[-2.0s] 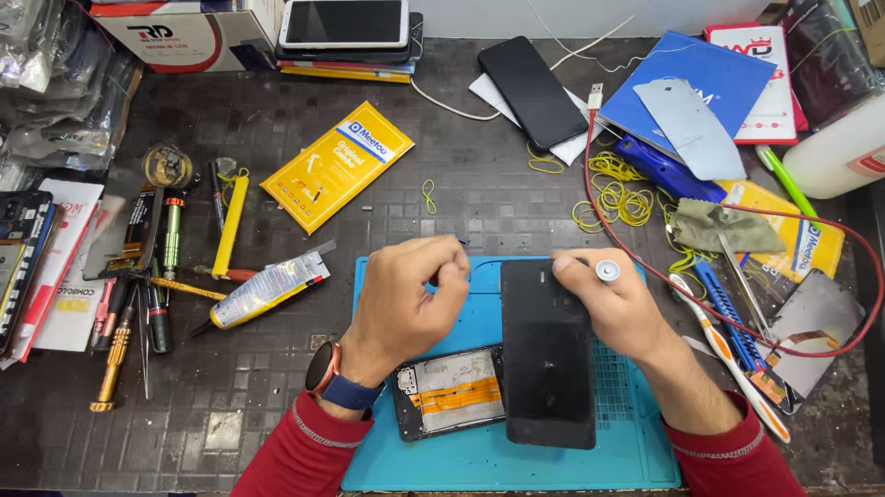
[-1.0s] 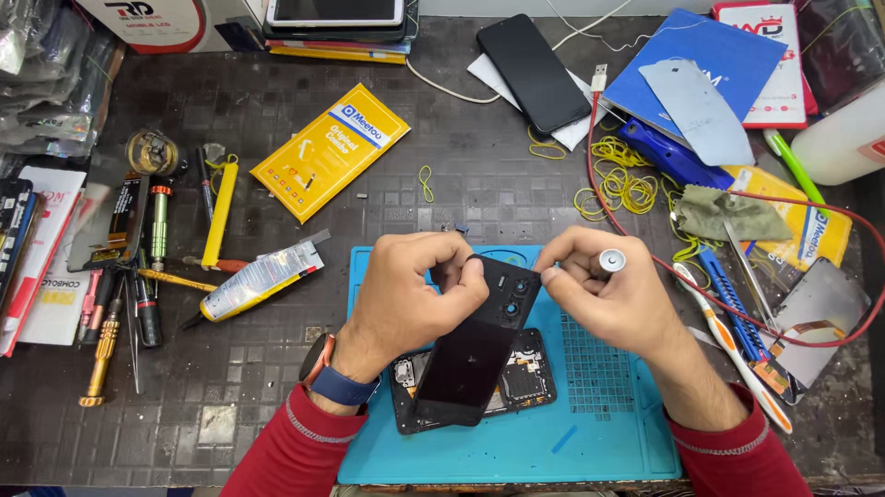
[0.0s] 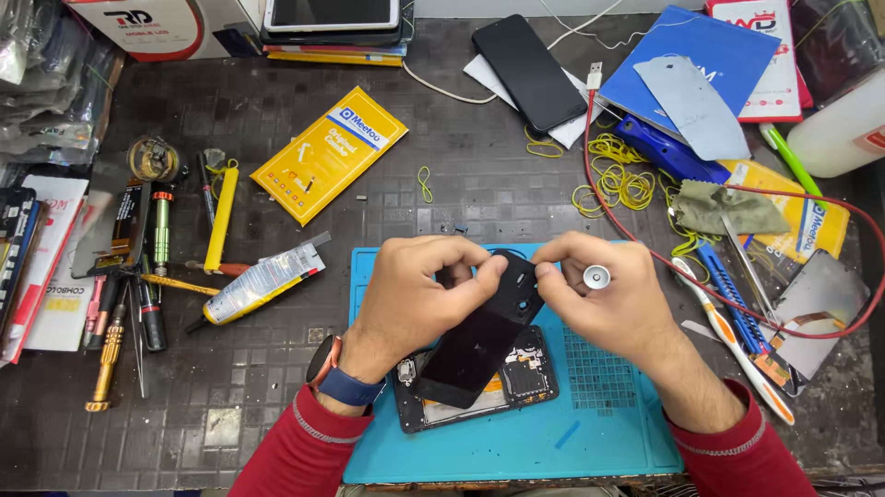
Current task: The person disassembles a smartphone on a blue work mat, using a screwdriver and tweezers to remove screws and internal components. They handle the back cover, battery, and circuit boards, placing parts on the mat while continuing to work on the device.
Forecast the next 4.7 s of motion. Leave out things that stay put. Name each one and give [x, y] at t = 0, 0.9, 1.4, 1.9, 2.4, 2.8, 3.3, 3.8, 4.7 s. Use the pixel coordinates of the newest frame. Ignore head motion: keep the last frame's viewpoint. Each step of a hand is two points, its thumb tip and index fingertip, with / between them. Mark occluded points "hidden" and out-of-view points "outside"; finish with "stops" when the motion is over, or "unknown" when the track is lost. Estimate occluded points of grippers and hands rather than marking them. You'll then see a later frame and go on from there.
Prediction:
black phone back cover: [480, 331] [532, 335] [530, 336] [526, 328] [527, 333] [525, 334] [524, 332] [530, 321] [535, 315]
silver precision screwdriver: [596, 277] [618, 267] [619, 269] [611, 264] [610, 265] [603, 266] [600, 270] [615, 263] [624, 260]
left hand: [501, 268]/[488, 268] [496, 284]/[487, 285] [490, 280]/[489, 274] [487, 262]/[489, 267] [491, 272]/[487, 268] [490, 277]/[486, 266] [485, 270]/[488, 268] [453, 226]/[458, 248] [495, 294]/[489, 288]
right hand: [542, 270]/[540, 264] [555, 267]/[562, 278] [554, 269]/[561, 281] [553, 262]/[559, 275] [551, 263]/[557, 274] [548, 262]/[554, 273] [549, 262]/[554, 269] [561, 253]/[567, 263] [569, 244]/[574, 257]

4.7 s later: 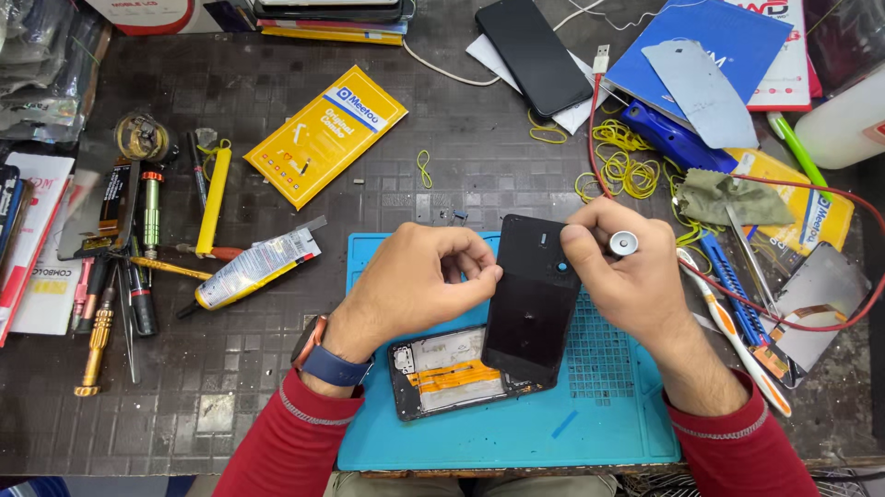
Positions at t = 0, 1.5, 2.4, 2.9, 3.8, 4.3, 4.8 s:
black phone back cover: [532, 300] [504, 243] [460, 214] [464, 218] [459, 221] [414, 203] [401, 191]
silver precision screwdriver: [624, 244] [634, 220] [554, 262] [549, 261] [552, 263] [597, 231] [564, 269]
left hand: [491, 278]/[485, 272] [502, 272]/[501, 250] [486, 247]/[486, 231] [486, 254]/[486, 236] [486, 252]/[486, 236] [437, 219]/[442, 201] [415, 195]/[417, 196]
right hand: [568, 228]/[573, 241] [585, 213]/[573, 225] [531, 268]/[539, 261] [531, 266]/[540, 257] [534, 269]/[549, 266] [575, 229]/[582, 240] [543, 299]/[553, 288]

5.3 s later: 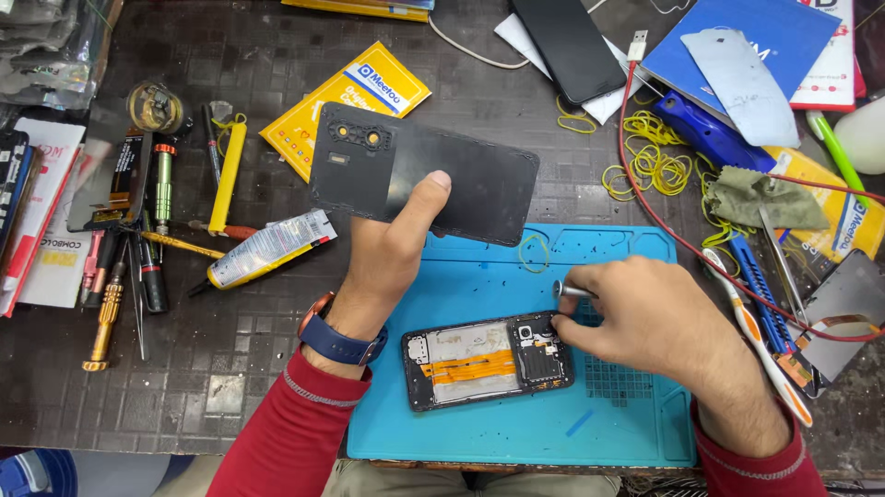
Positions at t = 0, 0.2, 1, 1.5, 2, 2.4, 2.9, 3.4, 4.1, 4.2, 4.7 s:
black phone back cover: [423, 174] [418, 171] [410, 160] [395, 143] [425, 145] stops
silver precision screwdriver: [573, 291] [570, 295] [569, 294] [574, 250] [589, 186] [567, 209] stops
metal tweezers: [781, 260] [781, 260] [781, 260] [781, 260] [781, 260] [774, 228] [837, 202] [760, 352] [662, 413] [652, 417] [637, 431]
red USB cable: [747, 291] [747, 291] [747, 291] [747, 291] [747, 291] [747, 291] [752, 290] [716, 327] [703, 322] stops
left hand: [437, 183]/[439, 174] [436, 176]/[438, 174] [429, 161]/[432, 158] [398, 144]/[425, 140] [437, 164]/[458, 167] [507, 212]/[502, 203] [544, 308]/[532, 286] [552, 344]/[543, 299] [549, 347]/[539, 313] stops
right hand: [556, 323]/[567, 301] [557, 327]/[568, 305] [558, 323]/[571, 307] [580, 281]/[580, 256] [628, 211]/[610, 170] [757, 246]/[795, 237] [831, 234]/[856, 221] [753, 358]/[749, 325] [621, 382]/[627, 368] [612, 380]/[616, 365] [597, 380]/[604, 368]

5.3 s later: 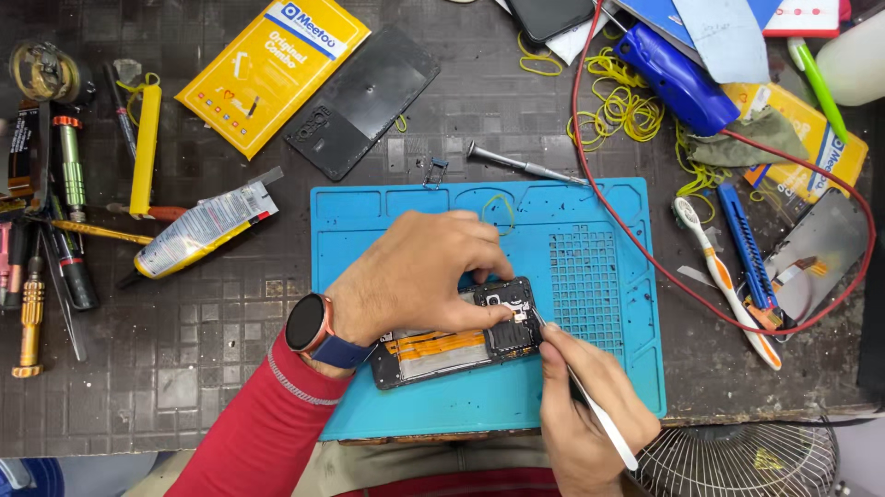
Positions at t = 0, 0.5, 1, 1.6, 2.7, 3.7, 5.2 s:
opened smartphone body with orange flex cable: [456, 334] [458, 337] [457, 337] [455, 338] [458, 338] [449, 315] [426, 324]
metal tweezers: [586, 392] [604, 386] [603, 387] [594, 391] [661, 352] [658, 358] [661, 360]
left hand: [504, 317]/[497, 285] [506, 320]/[497, 285] [507, 320]/[497, 284] [505, 320]/[496, 285] [489, 381]/[531, 287] [508, 325]/[514, 226] [503, 257]/[471, 248]
right hand: [548, 343]/[558, 326] [557, 339]/[563, 324] [558, 337]/[564, 324] [548, 341]/[559, 324] [611, 343]/[625, 323] [609, 348]/[625, 333] [609, 350]/[626, 336]

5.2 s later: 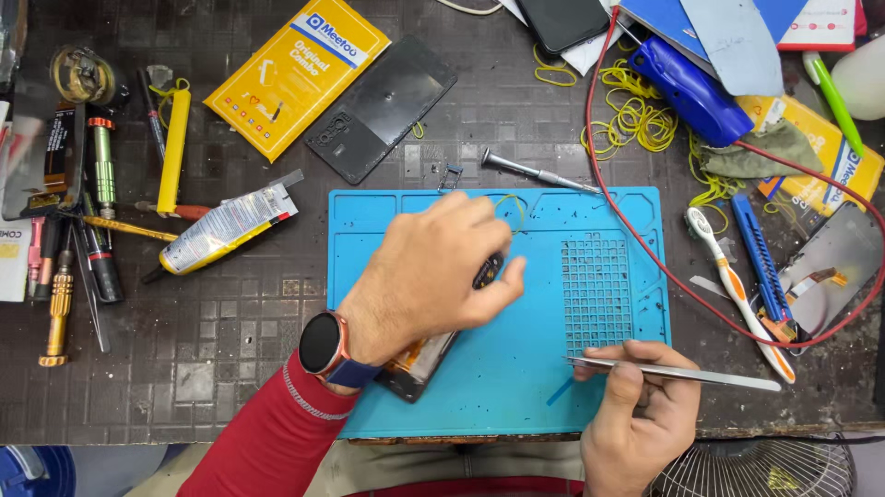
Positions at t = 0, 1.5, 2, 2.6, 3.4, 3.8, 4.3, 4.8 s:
opened smartphone body with orange flex cable: [440, 329] [477, 343] [474, 341] [472, 343] [472, 344] [474, 345] [474, 349] [476, 353]
metal tweezers: [673, 371] [587, 405] [579, 411] [568, 414] [595, 392] [599, 380] [599, 379] [591, 372]
left hand: [518, 265]/[486, 255] [510, 292]/[480, 259] [506, 294]/[486, 249] [506, 294]/[487, 254] [505, 294]/[484, 254] [506, 293]/[496, 259] [512, 349]/[515, 339] [516, 361]/[512, 354]
right hand: [620, 360]/[638, 346] [551, 367]/[564, 360] [541, 369]/[555, 368] [530, 366]/[543, 369] [553, 360]/[562, 353] [560, 355]/[570, 349] [553, 355]/[563, 349] [603, 369]/[642, 367]

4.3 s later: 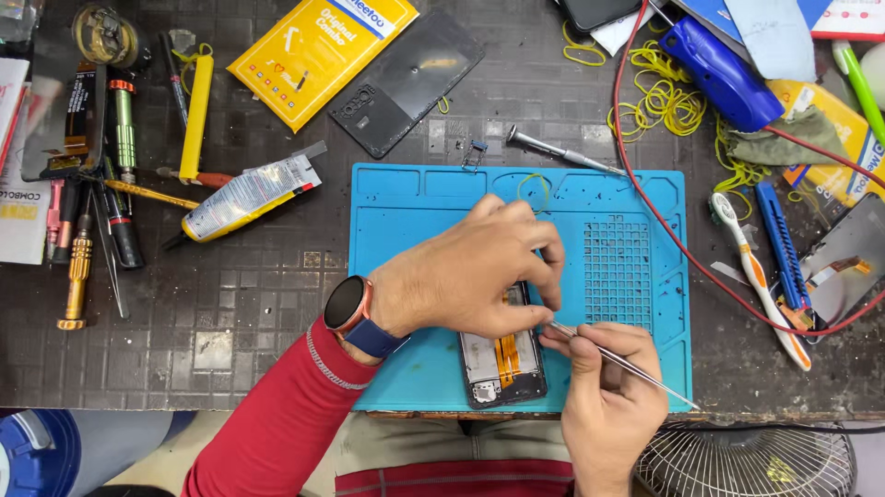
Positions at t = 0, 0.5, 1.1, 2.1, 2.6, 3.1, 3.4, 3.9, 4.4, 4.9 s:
metal tweezers: [622, 363] [617, 355] [587, 324] [573, 317] [567, 316] stops
left hand: [538, 329]/[541, 318] [541, 341]/[536, 334] [548, 324]/[536, 319] [548, 276]/[546, 303] [546, 269]/[549, 295] [545, 266]/[547, 294] stops
right hand: [576, 337]/[586, 332] [629, 352]/[669, 352] [590, 333]/[593, 314] [596, 332]/[586, 308] [578, 335]/[585, 314] [576, 331]/[586, 313] [583, 339]/[583, 316] [597, 329]/[579, 302] [593, 332]/[588, 306] [584, 335]/[587, 320]

